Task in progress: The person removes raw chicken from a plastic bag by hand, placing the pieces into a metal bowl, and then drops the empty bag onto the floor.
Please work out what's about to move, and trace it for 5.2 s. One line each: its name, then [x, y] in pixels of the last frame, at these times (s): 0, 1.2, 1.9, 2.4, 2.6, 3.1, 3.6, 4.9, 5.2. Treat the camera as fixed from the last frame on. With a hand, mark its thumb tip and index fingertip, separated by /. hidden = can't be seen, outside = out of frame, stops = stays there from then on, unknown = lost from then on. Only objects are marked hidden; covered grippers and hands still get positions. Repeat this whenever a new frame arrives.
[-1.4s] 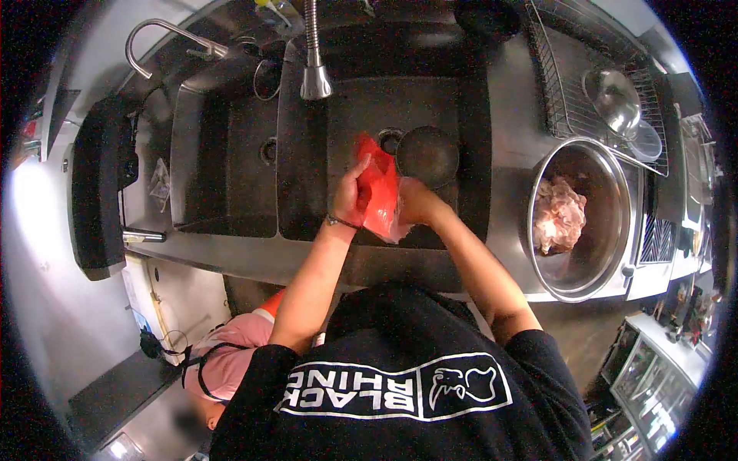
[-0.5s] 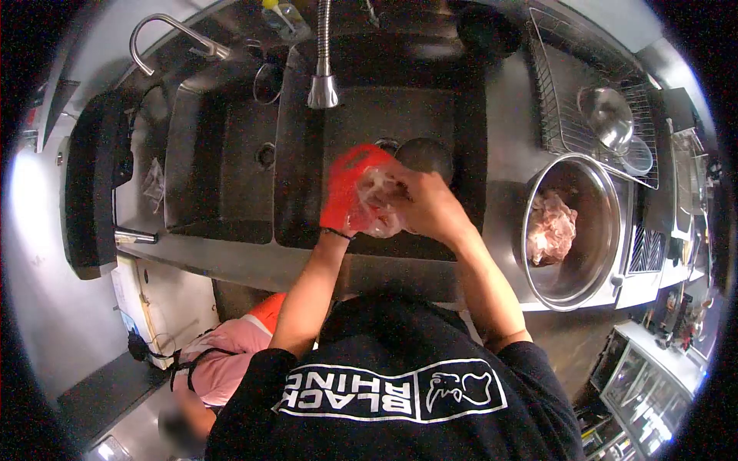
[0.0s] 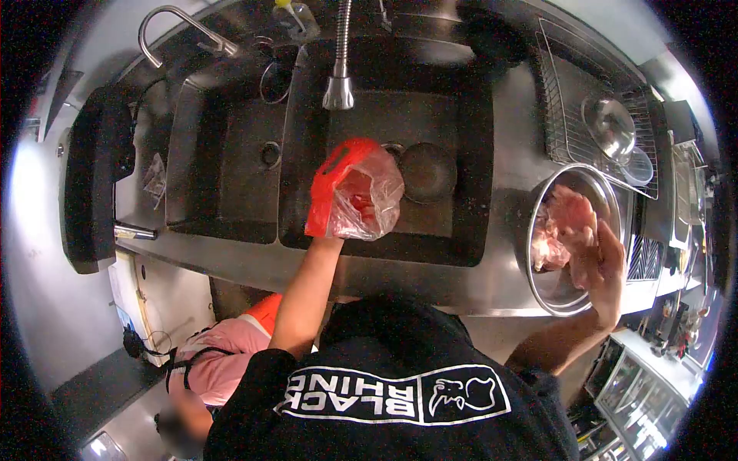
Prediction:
red and clear plastic bag: [354, 191] [368, 190] [372, 191] [376, 182] [360, 181] [358, 188] [363, 191] [323, 204] [322, 204]
large raw chicken piece: [573, 221] [556, 234] stops
pale raw chicken strip: hidden hidden hidden hidden hidden hidden hidden [469, 187] [587, 239]
left hand: [341, 169]/[359, 160] [333, 171]/[376, 159] [351, 174]/[367, 164] [345, 161]/[365, 159] [339, 164]/[356, 157] [340, 168]/[355, 158] [337, 172]/[356, 161] [322, 172]/[324, 179] [316, 169]/[317, 175]
right hand: [581, 238]/[578, 219] [361, 222]/[356, 195] [366, 181]/[369, 158] [367, 192]/[358, 173] [366, 203]/[357, 175] [494, 195]/[494, 186] [465, 211]/[456, 198] [485, 208]/[489, 186] [587, 259]/[594, 240]

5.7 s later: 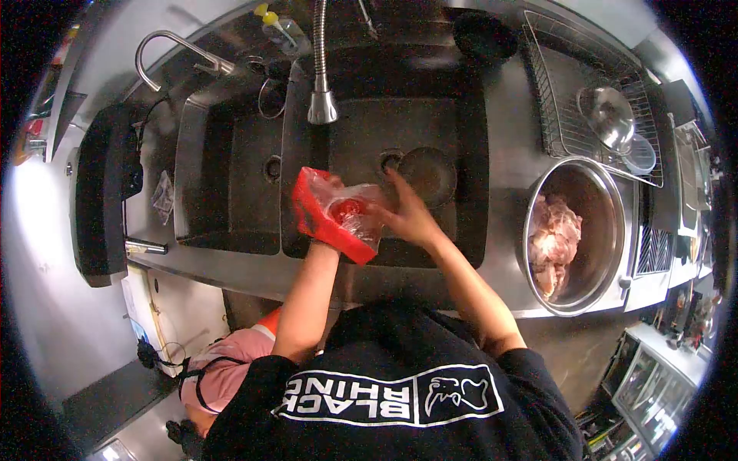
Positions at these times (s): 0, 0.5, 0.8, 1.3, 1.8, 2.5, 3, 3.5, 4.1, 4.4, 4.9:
red and clear plastic bag: [339, 214] [338, 201] [343, 203] [335, 204] [345, 194] [334, 204] [331, 200] [319, 203] [320, 199] [319, 198] [325, 194]
small raw chicken scrap: hidden hidden hidden hidden hidden hidden hidden hidden [385, 178] [469, 193] hidden
left hand: [350, 186]/[343, 189] [327, 185]/[343, 179] [353, 191]/[361, 180] [333, 190]/[338, 180] [342, 192]/[335, 182] [321, 198]/[335, 188] [328, 199]/[322, 186] [311, 192]/[313, 180] [311, 188]/[309, 172] [306, 191]/[310, 174] [316, 184]/[315, 174]
right hand: [380, 199]/[391, 172] [371, 184]/[357, 183] [370, 182]/[356, 175] [363, 203]/[367, 179] [350, 183]/[347, 178] [356, 193]/[350, 192] [366, 187]/[355, 185] [360, 197]/[354, 189] [392, 173]/[381, 174] [483, 183]/[476, 170] [553, 211]/[542, 199]

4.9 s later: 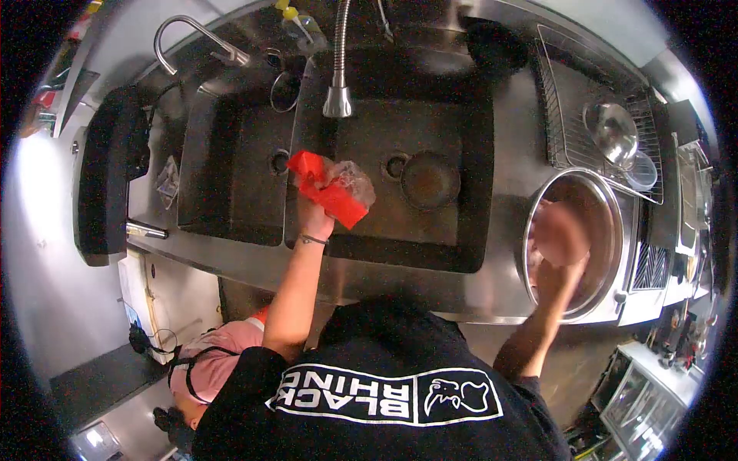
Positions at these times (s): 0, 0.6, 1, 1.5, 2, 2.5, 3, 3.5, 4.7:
red and clear plastic bag: [332, 188] [381, 178] [327, 177] hidden hidden hidden hidden [342, 437] hidden
left hand: [324, 178]/[324, 168] [373, 219]/[372, 201] [316, 231]/[301, 204] [252, 341]/[252, 337] [334, 415]/[339, 411] [357, 424]/[357, 420] [379, 436]/[380, 432] [378, 459]/[371, 458] [378, 433]/[377, 428]
right hand: [554, 216]/[544, 204] [377, 180]/[379, 177] [316, 187]/[313, 186] [340, 240]/[343, 233] unknown

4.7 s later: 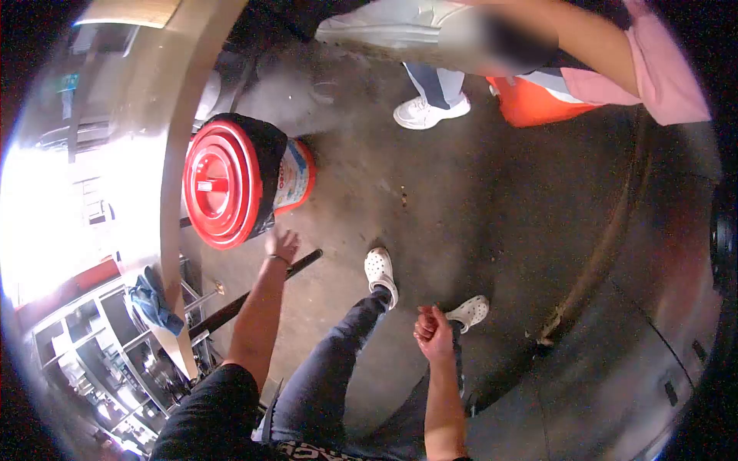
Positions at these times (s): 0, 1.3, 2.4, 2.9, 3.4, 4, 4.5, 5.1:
left hand: [270, 223]/[282, 217] [339, 228]/[331, 209] [334, 331]/[332, 313] [323, 383]/[323, 369] [330, 356]/[333, 343] [319, 378]/[324, 376] [335, 362]/[337, 346] [333, 366]/[336, 354]
right hand: [437, 308]/[423, 311] [504, 427]/[497, 427] [566, 425]/[556, 423] [585, 415]/[576, 414] [579, 413]/[569, 411] [580, 407]/[570, 405] [578, 406]/[568, 405] [567, 406]/[559, 404]

